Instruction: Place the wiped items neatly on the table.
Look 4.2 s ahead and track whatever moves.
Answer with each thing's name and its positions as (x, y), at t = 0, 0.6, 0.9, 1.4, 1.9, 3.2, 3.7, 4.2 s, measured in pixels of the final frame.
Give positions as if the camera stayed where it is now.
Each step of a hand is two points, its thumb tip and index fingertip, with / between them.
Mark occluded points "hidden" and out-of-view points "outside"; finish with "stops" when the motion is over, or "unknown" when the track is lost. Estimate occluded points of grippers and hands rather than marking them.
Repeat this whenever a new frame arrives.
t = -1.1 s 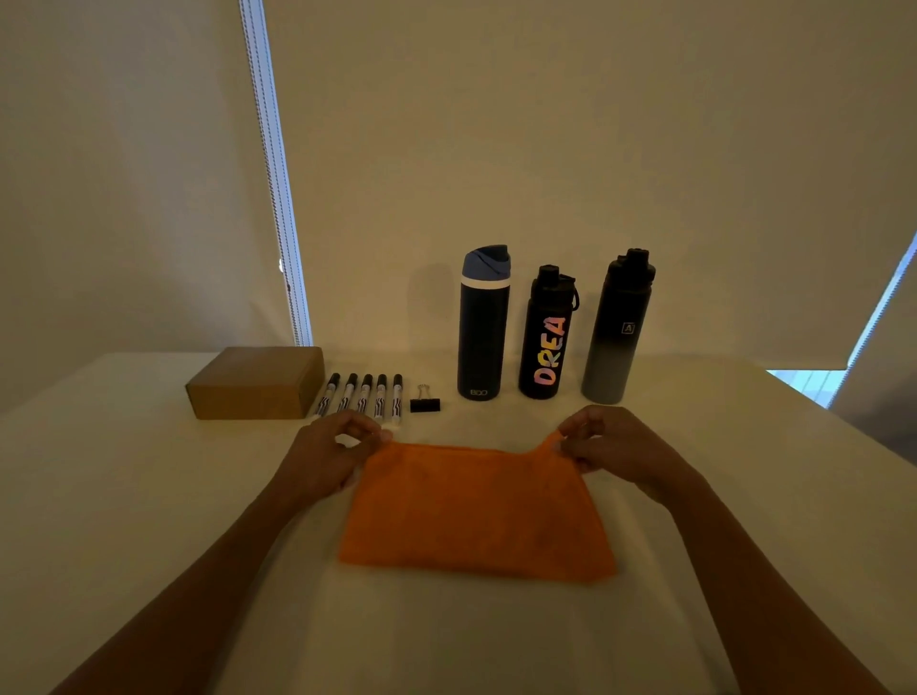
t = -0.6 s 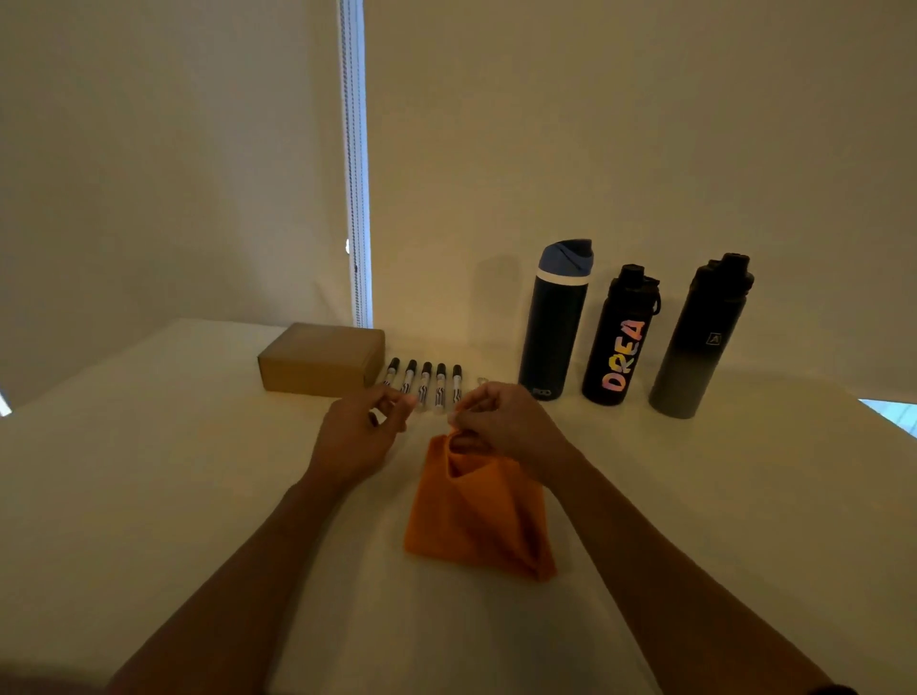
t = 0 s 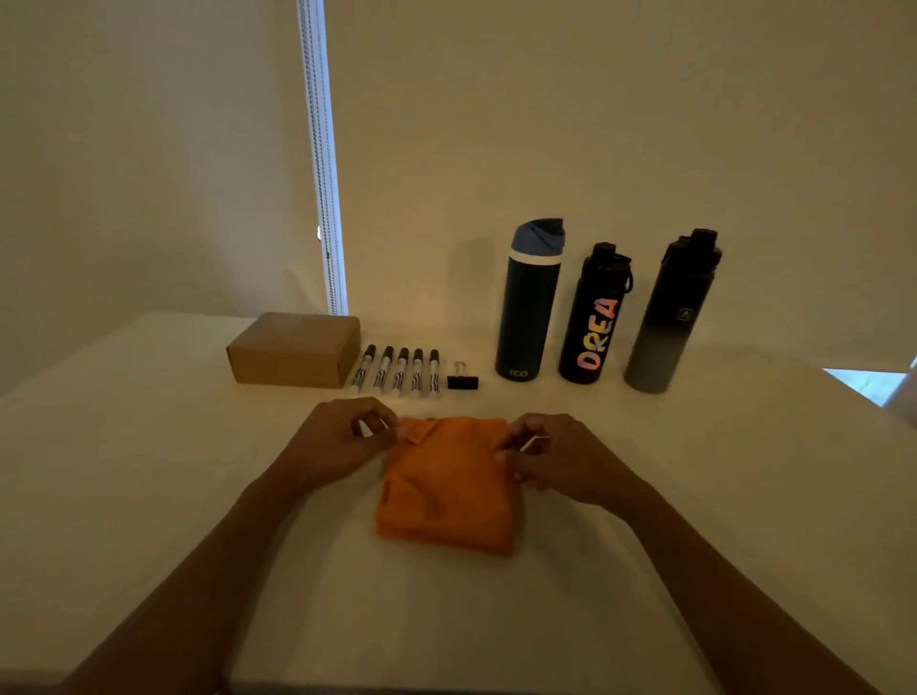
orange cloth: (450, 483) (449, 484) (446, 488) (450, 453) (440, 440) (684, 481) (853, 527) (896, 532)
left hand: (401, 429)/(397, 425) (388, 543)/(392, 515) (388, 550)/(390, 523) (396, 429)/(400, 422) (402, 412)/(397, 407) (579, 486)/(575, 460) (648, 488)/(639, 459) (637, 495)/(616, 466)
right hand: (500, 454)/(498, 443) (503, 554)/(489, 525) (506, 555)/(496, 530) (505, 428)/(500, 415) (480, 426)/(468, 421) (695, 509)/(689, 459) (867, 559)/(859, 506) (835, 548)/(827, 499)

